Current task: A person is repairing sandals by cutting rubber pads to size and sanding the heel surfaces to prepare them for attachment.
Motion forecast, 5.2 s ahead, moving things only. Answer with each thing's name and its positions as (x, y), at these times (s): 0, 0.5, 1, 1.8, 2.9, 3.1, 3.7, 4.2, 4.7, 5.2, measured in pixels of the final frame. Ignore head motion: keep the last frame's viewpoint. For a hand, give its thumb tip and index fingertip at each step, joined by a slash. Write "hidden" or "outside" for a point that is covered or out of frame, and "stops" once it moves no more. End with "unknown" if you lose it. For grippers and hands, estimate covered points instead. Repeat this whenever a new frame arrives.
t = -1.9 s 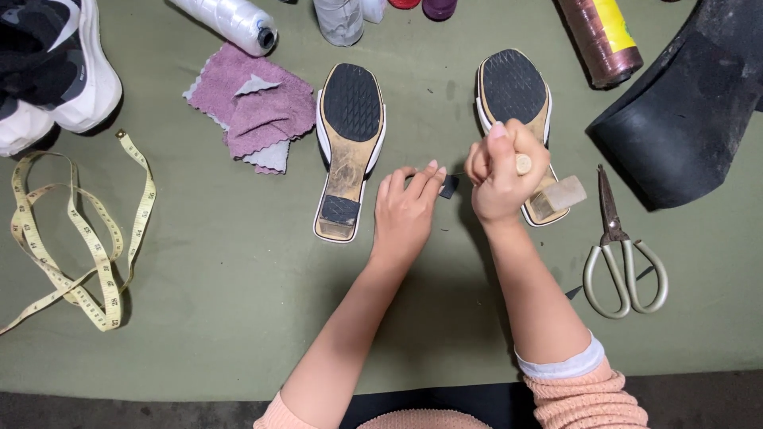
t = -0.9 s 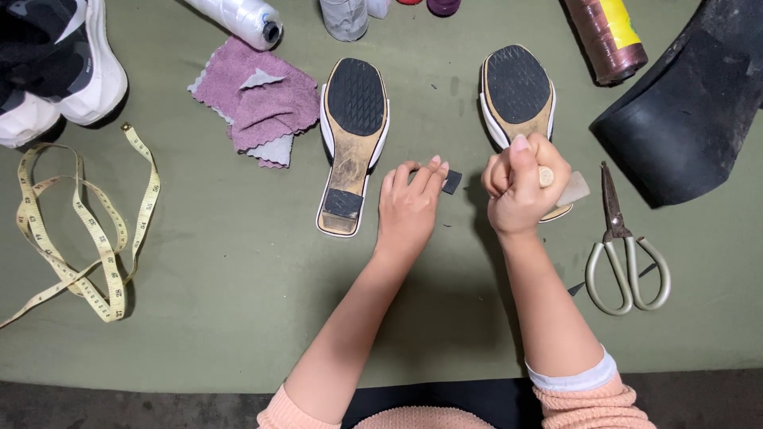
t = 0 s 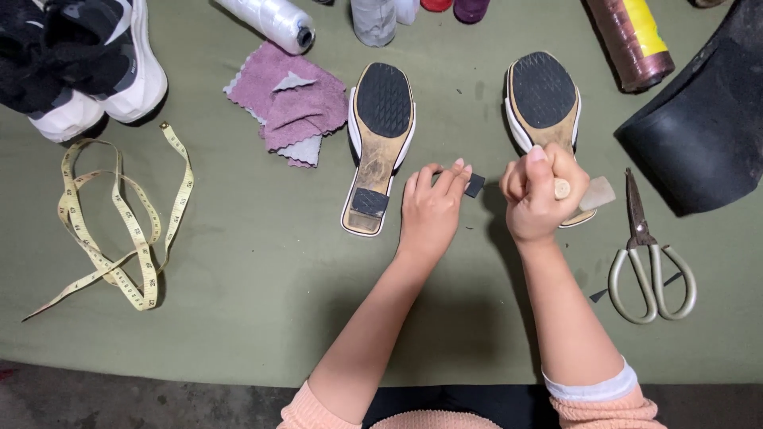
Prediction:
wooden-handled awl: (559, 188) (576, 177) (556, 171) (553, 163) (545, 154) (541, 171) (556, 168) (520, 167) (554, 170) (518, 162)
left hand: (471, 177)/(467, 171) (466, 180)/(466, 173) (464, 179)/(467, 173) (444, 175)/(453, 163) (455, 179)/(459, 173) stops
right hand: (537, 146)/(536, 187) (552, 135)/(546, 176) (534, 130)/(529, 172) (533, 127)/(526, 165) (520, 117)/(520, 155) (517, 135)/(515, 173) (536, 134)/(529, 170) (500, 128)/(495, 169) (531, 134)/(527, 172) (495, 124)/(493, 166)

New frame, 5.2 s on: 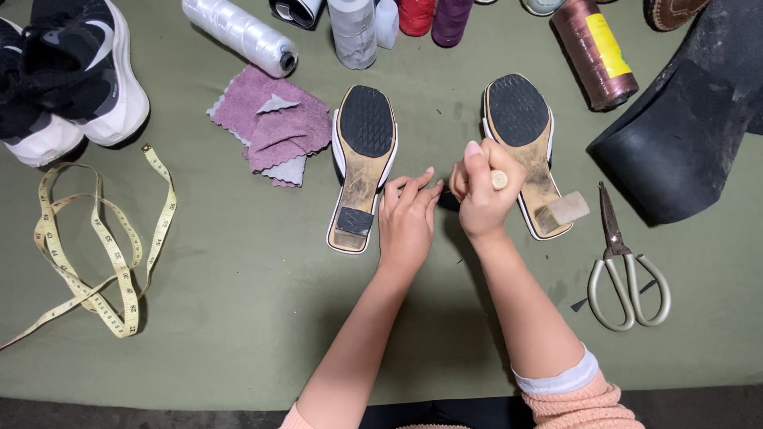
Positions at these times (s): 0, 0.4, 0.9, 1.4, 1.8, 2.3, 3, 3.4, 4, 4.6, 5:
wooden-handled awl: (497, 180) (508, 201) (514, 209) (539, 192) (510, 171) (521, 193) (509, 177) (535, 194) (533, 189) (527, 199) (526, 172)
right hand: (474, 143)/(473, 183) (482, 163)/(484, 204) (488, 171)/(489, 213) (515, 154)/(513, 192) (488, 136)/(487, 174) (495, 157)/(494, 195) (487, 141)/(483, 180) (510, 157)/(506, 194) (512, 152)/(505, 189) (500, 162)/(500, 199) (502, 139)/(500, 177)

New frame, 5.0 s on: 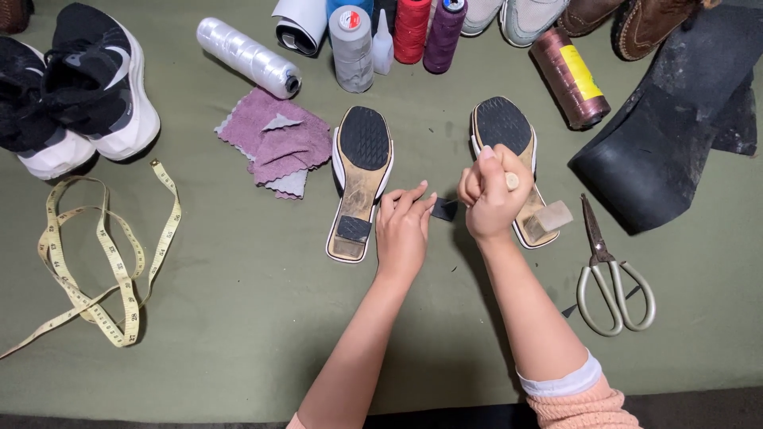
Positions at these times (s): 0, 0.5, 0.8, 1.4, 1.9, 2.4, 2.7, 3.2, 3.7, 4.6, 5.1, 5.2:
wooden-handled awl: (510, 181) (487, 178) (489, 195) (514, 194) (490, 185) (519, 208) (500, 189) (491, 201) (499, 188) (493, 207) (507, 182) (501, 180)
right hand: (487, 151)/(487, 187) (464, 148)/(466, 184) (465, 161)/(468, 200) (493, 163)/(492, 196) (467, 153)/(467, 188) (494, 176)/(493, 211) (477, 157)/(478, 192) (465, 167)/(466, 206) (478, 155)/(477, 190) (467, 172)/(470, 211) (485, 152)/(484, 186) (479, 149)/(478, 185)

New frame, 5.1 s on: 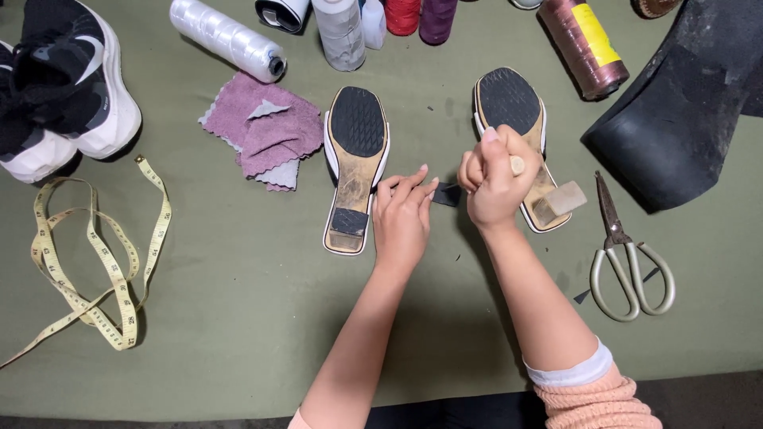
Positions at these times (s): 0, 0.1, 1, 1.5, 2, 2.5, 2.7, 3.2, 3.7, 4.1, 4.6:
wooden-handled awl: (515, 166) (509, 163) (516, 167) (517, 189) (528, 170) (541, 202) (540, 238) (559, 291) (564, 265) (577, 208) (537, 147)
left hand: (432, 195)/(436, 185) (432, 195)/(436, 185) (434, 196)/(436, 186) (434, 195)/(436, 185) (434, 195)/(436, 186) (434, 196)/(436, 186) (437, 196)/(436, 185) (449, 200)/(437, 173) (449, 210)/(442, 185) stops
right hand: (491, 133)/(490, 170) (484, 130)/(484, 170) (489, 132)/(490, 173) (486, 152)/(490, 193) (505, 137)/(504, 176) (513, 170)/(517, 207) (610, 205)/(599, 233) (607, 247)/(597, 263) (584, 233)/(563, 250) (562, 174)/(537, 209) (516, 119)/(509, 154)

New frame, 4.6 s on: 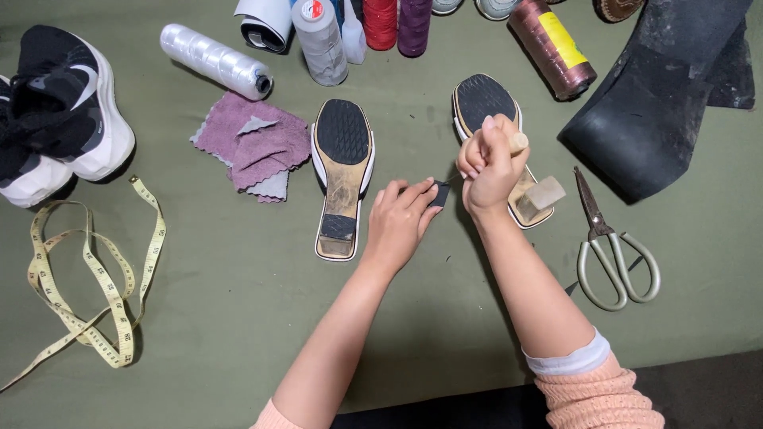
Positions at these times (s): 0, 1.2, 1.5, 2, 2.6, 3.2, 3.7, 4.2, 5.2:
wooden-handled awl: (515, 144) (518, 196) (520, 166) (505, 157) (497, 152) (505, 192) (518, 191) (516, 160) (504, 162)
left hand: (440, 207)/(435, 191) (437, 197)/(432, 196) (435, 199)/(433, 194) stops
right hand: (493, 118)/(489, 152) (496, 160)/(489, 193) (499, 133)/(489, 166) (483, 126)/(478, 161) (473, 125)/(469, 157) (481, 159)/(477, 195) (493, 162)/(491, 195) (494, 130)/(491, 161) (478, 133)/(474, 165)

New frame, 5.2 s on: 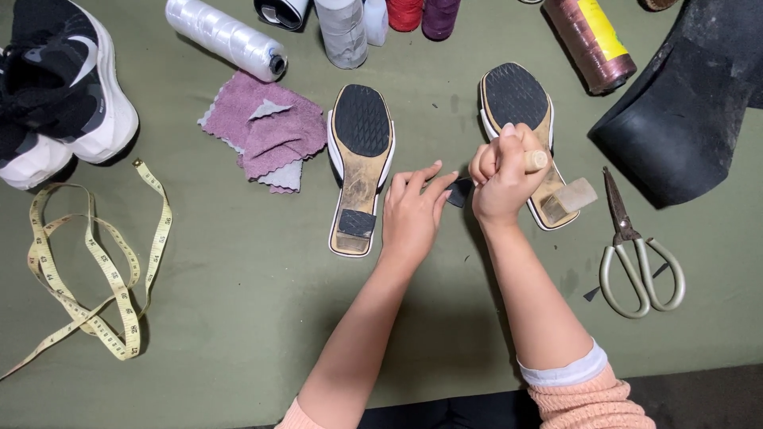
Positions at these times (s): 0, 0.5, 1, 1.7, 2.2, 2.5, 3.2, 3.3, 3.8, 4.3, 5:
wooden-handled awl: (533, 161) (527, 169) (526, 205) (546, 170) (531, 166) (516, 173) (550, 187) (548, 178) (532, 168) (514, 187) (540, 193)
left hand: (449, 192)/(454, 178) (448, 190)/(454, 181) (448, 189)/(453, 181) (441, 189)/(452, 176) (435, 189)/(451, 177) (437, 190)/(452, 182) (437, 188)/(452, 182) (438, 189)/(454, 181) (436, 190)/(454, 179) stops
right hand: (507, 128)/(501, 163) (500, 134)/(497, 170) (501, 165)/(496, 202) (522, 138)/(518, 169) (505, 134)/(502, 165) (490, 139)/(487, 175) (521, 154)/(514, 187) (521, 146)/(517, 178) (504, 137)/(501, 168) (488, 149)/(485, 187) (509, 161)/(507, 196)

